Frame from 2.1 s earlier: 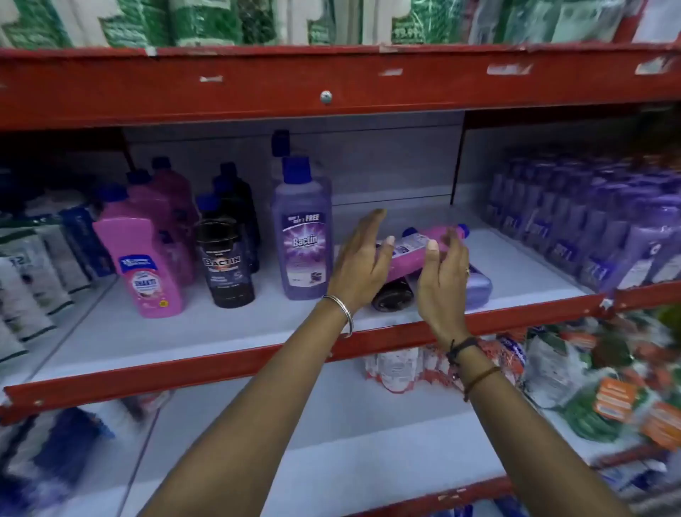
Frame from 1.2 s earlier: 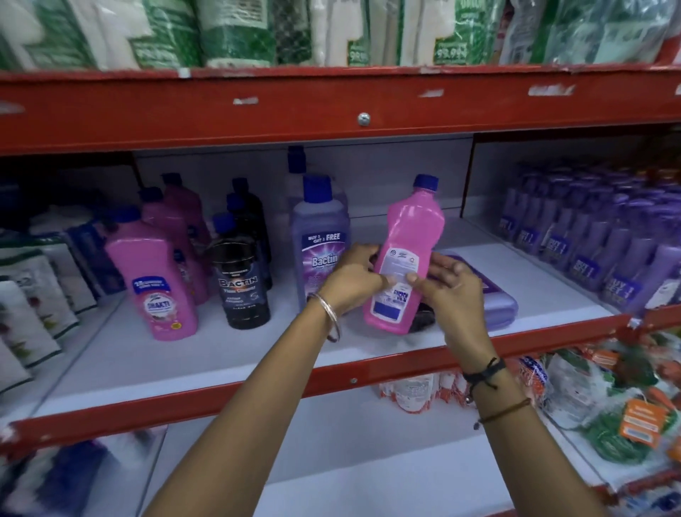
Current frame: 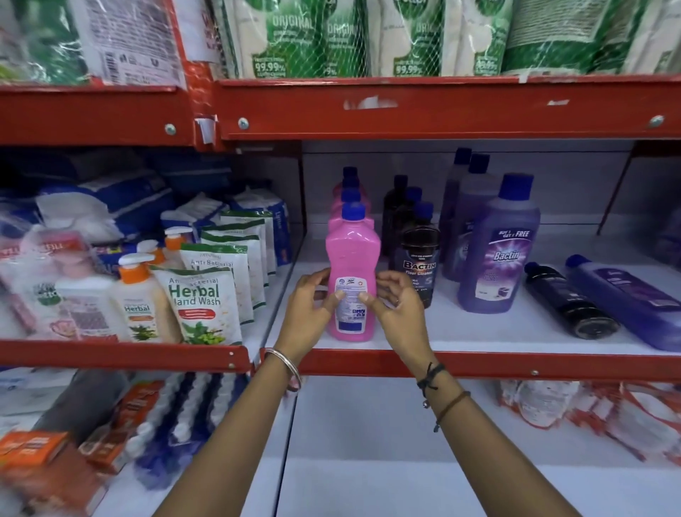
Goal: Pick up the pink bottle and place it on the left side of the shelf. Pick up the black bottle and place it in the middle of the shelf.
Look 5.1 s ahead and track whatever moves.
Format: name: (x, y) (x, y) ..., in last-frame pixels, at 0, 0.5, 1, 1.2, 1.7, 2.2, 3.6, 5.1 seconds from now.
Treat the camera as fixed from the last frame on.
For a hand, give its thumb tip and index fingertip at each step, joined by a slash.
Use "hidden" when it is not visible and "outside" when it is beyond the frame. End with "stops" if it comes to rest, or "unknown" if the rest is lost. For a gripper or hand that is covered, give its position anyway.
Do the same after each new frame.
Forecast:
black bottle with blue cap: (567, 302) (567, 302) (567, 302) (567, 302) (567, 302) (560, 300) (433, 287) (430, 289)
left hand: (343, 287)/(339, 272) (347, 304)/(335, 281) (345, 302)/(332, 277) (340, 304)/(330, 280) (479, 284)/(482, 270) (564, 299)/(547, 295) (429, 323)/(423, 280) (558, 292)/(551, 267)
right hand: (359, 294)/(375, 277) (370, 293)/(363, 293) (371, 299)/(370, 285) (371, 298)/(370, 283) (495, 295)/(492, 284) (596, 292)/(589, 298) (444, 308)/(457, 280) (559, 290)/(555, 277)

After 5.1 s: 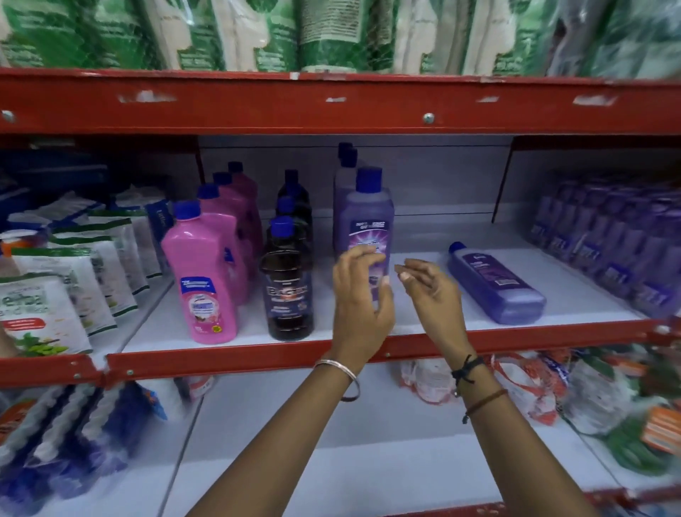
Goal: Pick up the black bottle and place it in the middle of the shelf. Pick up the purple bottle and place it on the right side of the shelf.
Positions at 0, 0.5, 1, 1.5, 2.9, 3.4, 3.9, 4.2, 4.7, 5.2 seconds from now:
large purple bottle with blue cap: (495, 284) (494, 284) (491, 269) (433, 254) (379, 258) (379, 261) (389, 264) stops
left hand: (384, 278)/(379, 255) (495, 287)/(469, 279) (504, 288)/(482, 268) (430, 278)/(407, 248) (381, 277)/(354, 256) (355, 283)/(350, 258) (361, 293)/(350, 268) (288, 300)/(276, 264) (246, 302)/(258, 262) (168, 309)/(184, 279)
right hand: (402, 276)/(402, 264) (515, 272)/(523, 277) (508, 273)/(509, 270) (445, 281)/(449, 258) (403, 279)/(397, 275) (424, 278)/(405, 269) (428, 288)/(412, 274) (386, 314)/(363, 284) (331, 288)/(314, 276) (310, 321)/(308, 286)

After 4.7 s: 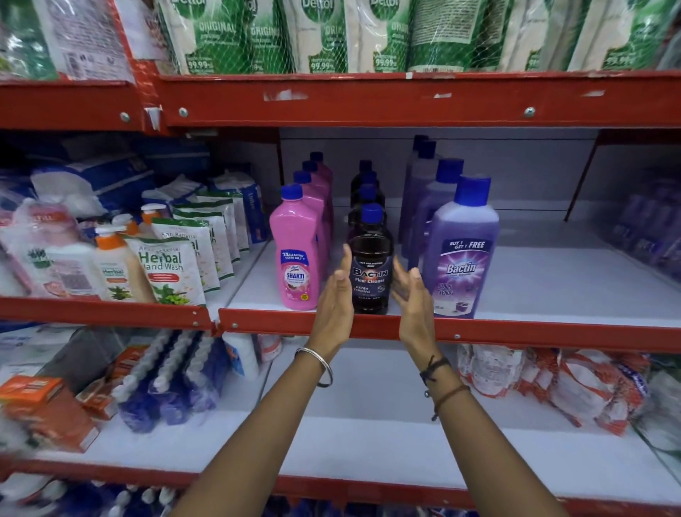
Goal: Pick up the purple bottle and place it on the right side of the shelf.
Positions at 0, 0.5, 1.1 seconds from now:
left hand: (346, 271)/(347, 241) (280, 273)/(286, 251) (250, 261)/(267, 233)
right hand: (410, 269)/(391, 258) (399, 292)/(392, 265) (319, 259)/(305, 250)

